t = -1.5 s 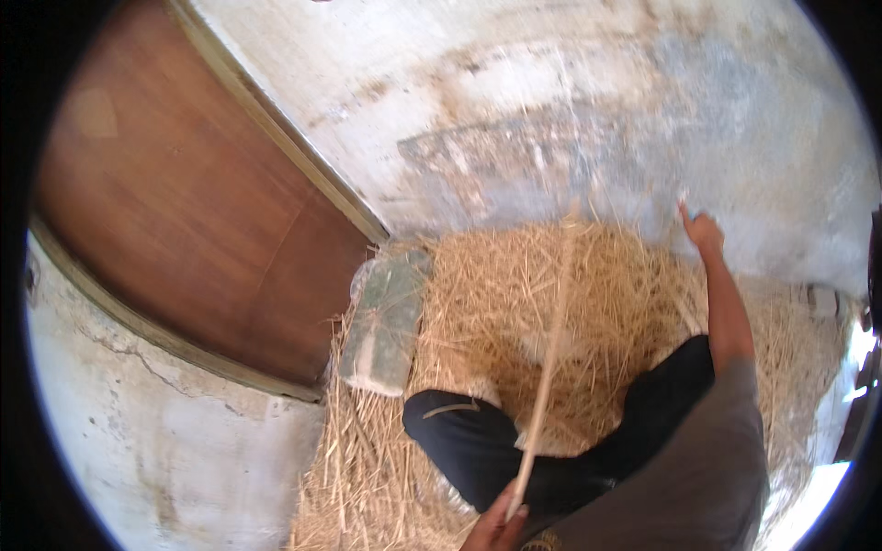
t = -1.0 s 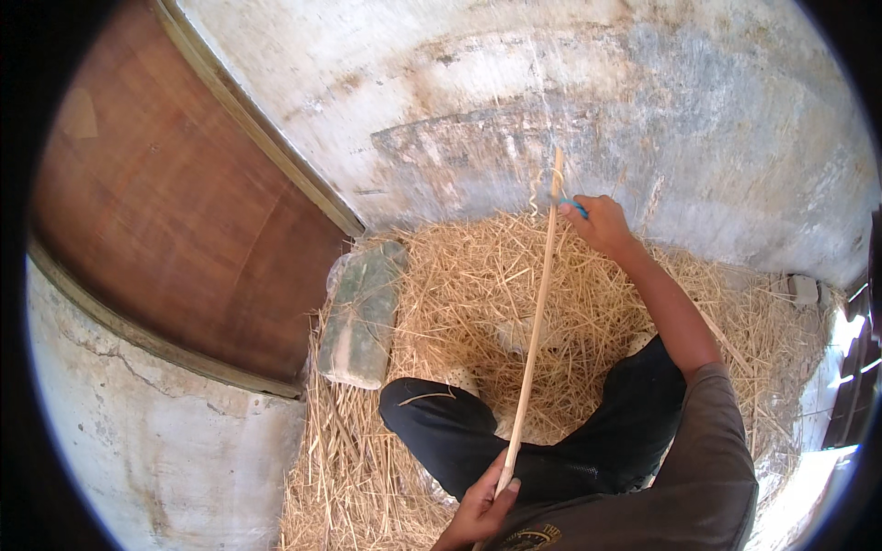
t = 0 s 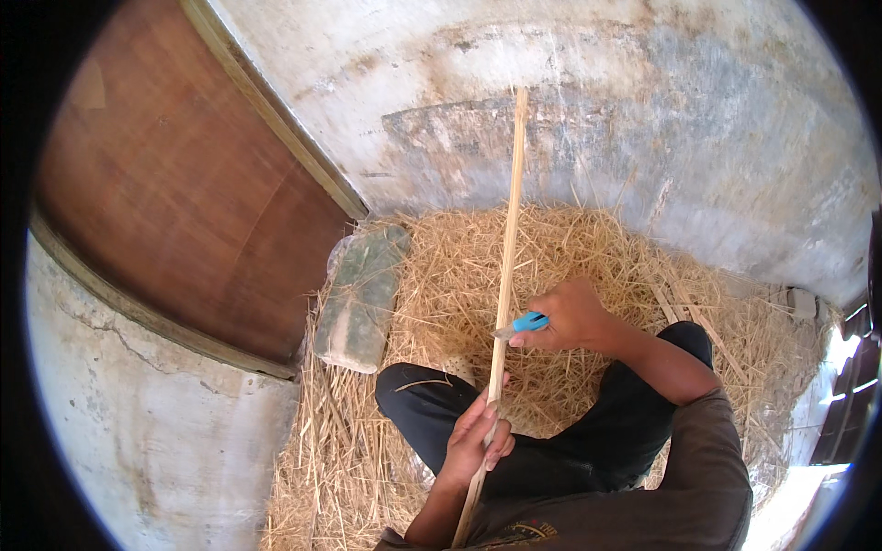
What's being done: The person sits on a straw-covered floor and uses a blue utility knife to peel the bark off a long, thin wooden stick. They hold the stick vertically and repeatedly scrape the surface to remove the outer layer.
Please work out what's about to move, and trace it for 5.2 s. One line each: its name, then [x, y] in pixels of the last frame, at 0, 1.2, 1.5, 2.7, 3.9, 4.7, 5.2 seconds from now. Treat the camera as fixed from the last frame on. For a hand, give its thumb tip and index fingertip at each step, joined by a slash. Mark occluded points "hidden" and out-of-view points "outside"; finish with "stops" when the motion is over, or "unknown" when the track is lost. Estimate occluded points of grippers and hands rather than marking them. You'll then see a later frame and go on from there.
long thin wooden stick: [503, 310] [536, 320] [598, 348] [313, 199] [518, 304] [517, 303] [499, 305]
blue utility knife: [528, 324] [585, 189] [585, 197] [587, 252] [578, 168] [543, 279] [527, 289]
left hand: [493, 408]/[503, 377] [516, 447]/[505, 408] [523, 479]/[522, 443] [480, 201]/[490, 192] [486, 394]/[509, 378] [512, 380]/[510, 353] [499, 379]/[503, 359]
right hand: [518, 340]/[550, 319] [562, 186]/[594, 208] [646, 160]/[666, 185] [562, 245]/[551, 270] [554, 160]/[549, 187] [518, 307]/[556, 294] [510, 318]/[545, 292]

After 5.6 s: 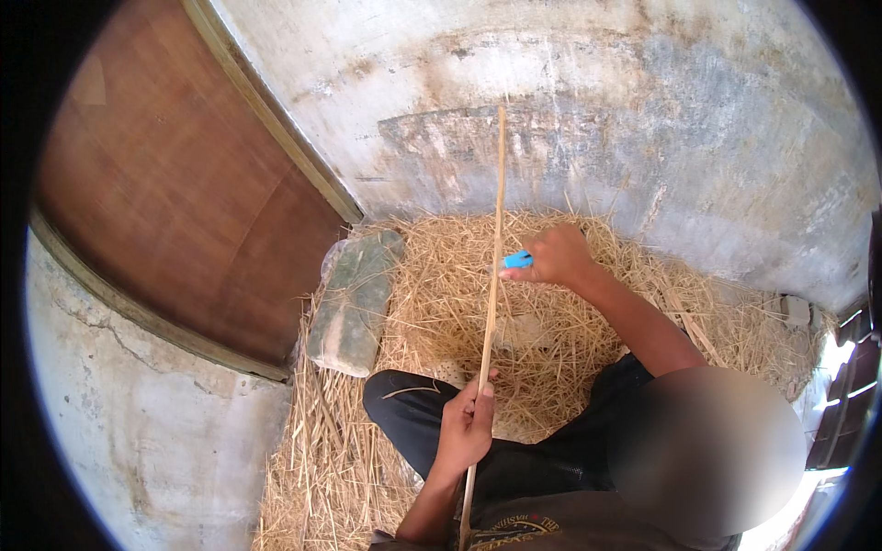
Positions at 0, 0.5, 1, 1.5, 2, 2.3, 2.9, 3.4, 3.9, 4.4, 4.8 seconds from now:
long thin wooden stick: [491, 317] [497, 304] [507, 318] [501, 314] [539, 318] [475, 317] [489, 284] [507, 280] [514, 304] [511, 281] [534, 301]
blue utility knife: [520, 260] [531, 258] [542, 256] [543, 293] [600, 223] [618, 247] [514, 315] [519, 320] [550, 246] [595, 240] [567, 247]
left hand: [490, 389]/[498, 372] [494, 383]/[496, 364] [499, 391]/[500, 373] [494, 395]/[499, 377] [504, 411]/[517, 394] [466, 398]/[485, 385] [488, 348]/[490, 326] [502, 370]/[499, 351] [499, 394]/[502, 374] [499, 388]/[502, 367] [508, 414]/[507, 390]
right hand: [506, 278]/[544, 258] [516, 255]/[545, 287] [526, 270]/[560, 254] [523, 286]/[532, 282] [594, 202]/[594, 213] [612, 246]/[627, 249] [498, 337]/[533, 320] [507, 331]/[541, 310] [533, 260]/[566, 244] [583, 249]/[601, 251] [551, 269]/[579, 260]

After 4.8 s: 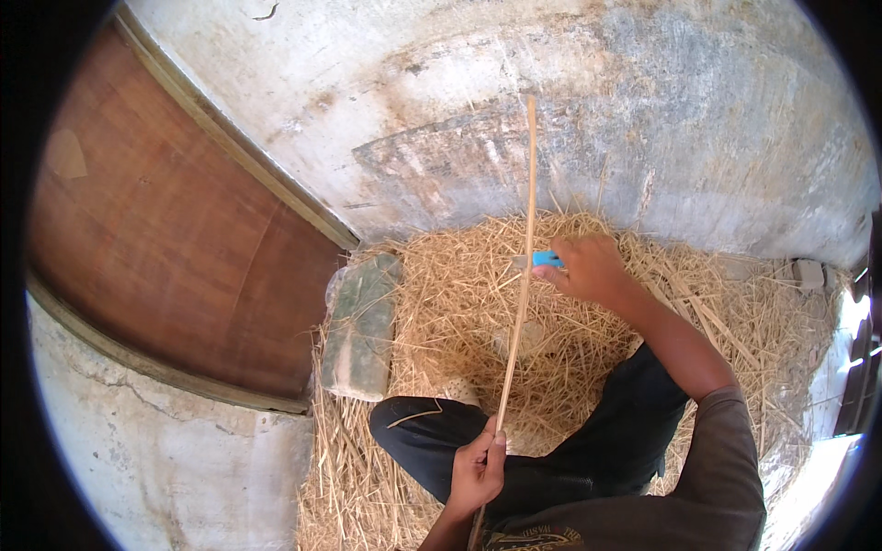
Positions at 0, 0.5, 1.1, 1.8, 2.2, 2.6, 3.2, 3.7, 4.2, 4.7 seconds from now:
long thin wooden stick: [520, 320] [481, 348] [479, 349] [520, 350] [510, 355] [493, 360] [491, 331] [483, 313] [493, 323] [493, 340]
blue utility knife: [547, 259] [505, 256] [510, 193] [551, 187] [576, 223] [548, 259] [527, 298] [520, 288] [518, 329] [519, 278]
left hand: [503, 437]/[502, 413] [478, 464]/[482, 444] [466, 491]/[470, 469] [481, 491]/[486, 473] [475, 493]/[484, 477] [474, 461]/[492, 452] [476, 413]/[500, 404] [481, 366]/[499, 360] [510, 384]/[501, 389] [516, 391]/[501, 398]
right hand: [532, 285]/[563, 269] [501, 260]/[530, 238] [499, 204]/[532, 193] [537, 198]/[568, 193] [534, 194]/[572, 216] [532, 264]/[558, 262] [503, 306]/[512, 322] [492, 299]/[496, 300] [501, 352]/[542, 328] [505, 301]/[542, 275]

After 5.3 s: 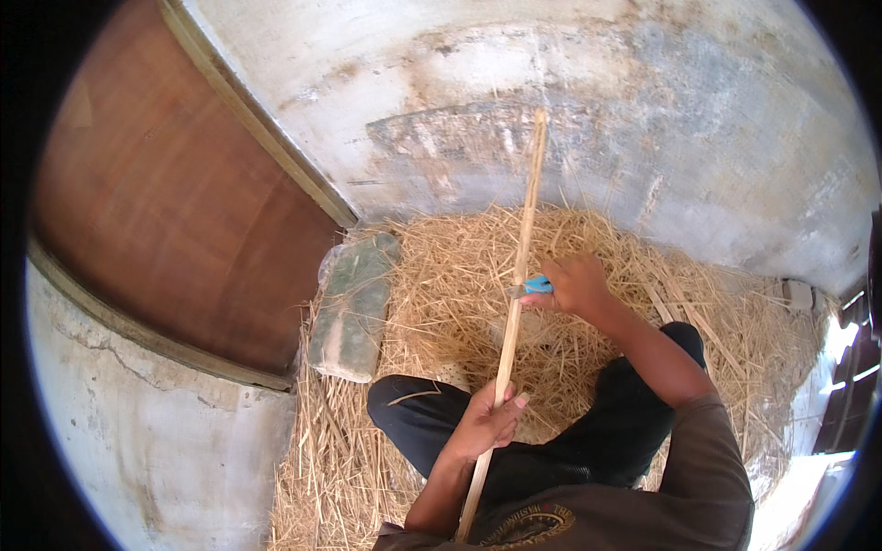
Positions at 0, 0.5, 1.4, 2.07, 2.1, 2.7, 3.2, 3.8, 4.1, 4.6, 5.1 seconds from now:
long thin wooden stick: [513, 320] [484, 295] [485, 315] [560, 347] [582, 352] [511, 297] [504, 294] [516, 311] [501, 309] [517, 298] [506, 285]
blue utility knife: [539, 285] [554, 259] [540, 297] [543, 292] [543, 292] [545, 286] [534, 276] [547, 259] [519, 326] [546, 237] [564, 258]
left hand: [522, 394]/[508, 401] [502, 374]/[491, 389] [494, 372]/[494, 382] [551, 416]/[532, 417] [559, 436]/[540, 437] [513, 345]/[516, 365] [495, 365]/[508, 387] [497, 384]/[503, 411] [490, 384]/[494, 410] [500, 408]/[503, 434] [506, 381]/[518, 390]
right hand: [527, 296]/[557, 280] [545, 268]/[566, 261] [524, 310]/[552, 303] [586, 207]/[604, 221] [603, 190]/[617, 213] [520, 296]/[526, 301] [514, 295]/[538, 288] [523, 281]/[562, 275] [505, 352]/[540, 320] [528, 237]/[564, 237] [547, 266]/[578, 270]

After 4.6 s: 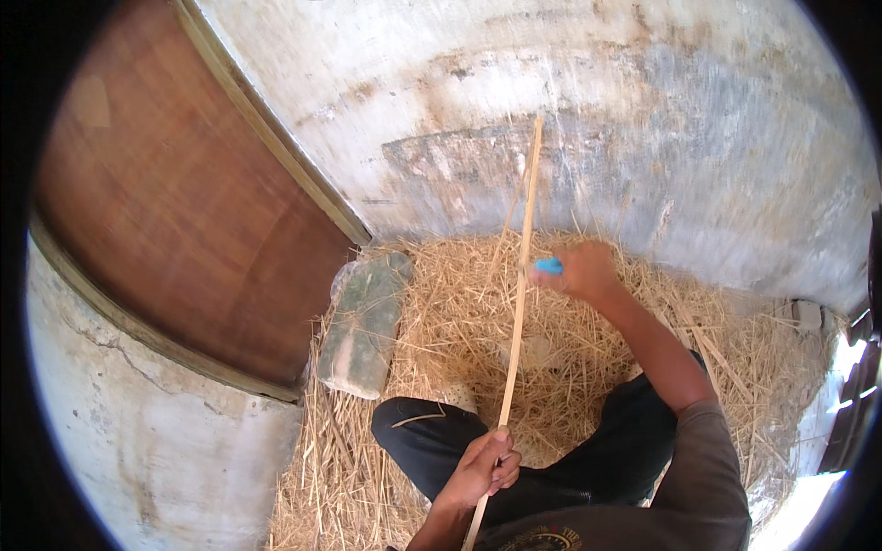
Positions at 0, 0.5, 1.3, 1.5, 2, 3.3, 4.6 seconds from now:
long thin wooden stick: [518, 328] [508, 316] [507, 333] [516, 339] [485, 326] [517, 348] [502, 328]
blue utility knife: [549, 266] [565, 287] [536, 294] [546, 271] [576, 251] [548, 267] [528, 302]
left hand: [500, 434]/[502, 460] [506, 409]/[518, 418] [506, 423]/[510, 439] [508, 436]/[511, 450] [480, 435]/[489, 448] [517, 444]/[518, 454] [505, 416]/[506, 392]
right hand: [531, 266]/[566, 265] [548, 296]/[579, 299] [516, 319]/[557, 301] [524, 292]/[564, 281] [554, 243]/[586, 267] [546, 254]/[580, 256] [513, 321]/[552, 300]

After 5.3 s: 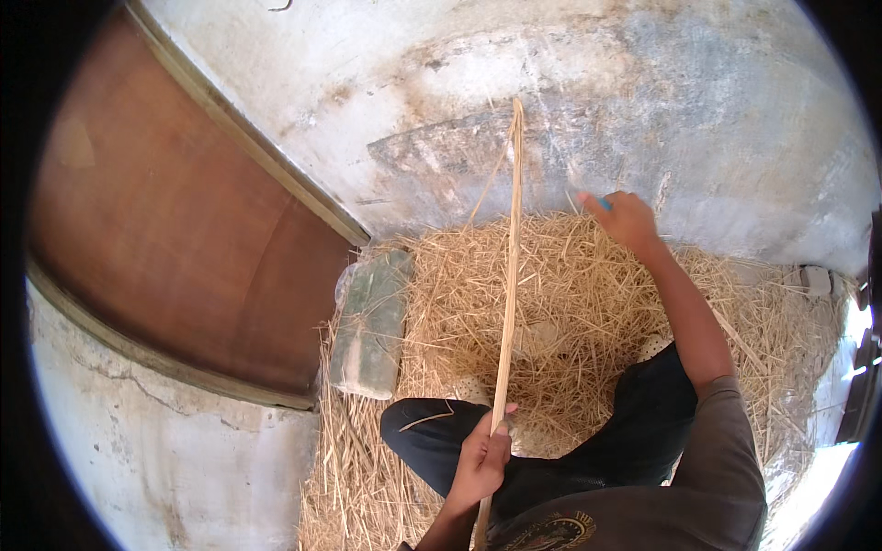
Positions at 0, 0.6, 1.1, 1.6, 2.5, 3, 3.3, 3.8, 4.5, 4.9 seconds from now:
long thin wooden stick: [509, 320] [516, 319] [505, 325] [550, 350] [529, 343] [561, 355] [563, 373] [542, 360] [503, 327] [505, 337]
blue utility knife: [604, 204] [551, 271] [528, 308] [641, 174] [557, 234] [611, 202] [619, 207] [589, 245] [522, 320] [534, 281]
left hand: [509, 432]/[516, 409] [511, 429]/[519, 405] [509, 427]/[515, 402] [514, 469]/[525, 450] [524, 439]/[535, 421] [518, 489]/[529, 475] [509, 508]/[517, 496] [489, 499]/[496, 485] [491, 408]/[509, 393] [498, 423]/[498, 405]
right hand: [586, 207]/[618, 229] [534, 294]/[570, 274] [515, 329]/[548, 300] [592, 189]/[620, 210] [549, 242]/[581, 240] [599, 204]/[627, 209] [607, 207]/[633, 210] [585, 209]/[607, 239] [507, 336]/[548, 319] [511, 307]/[553, 303]

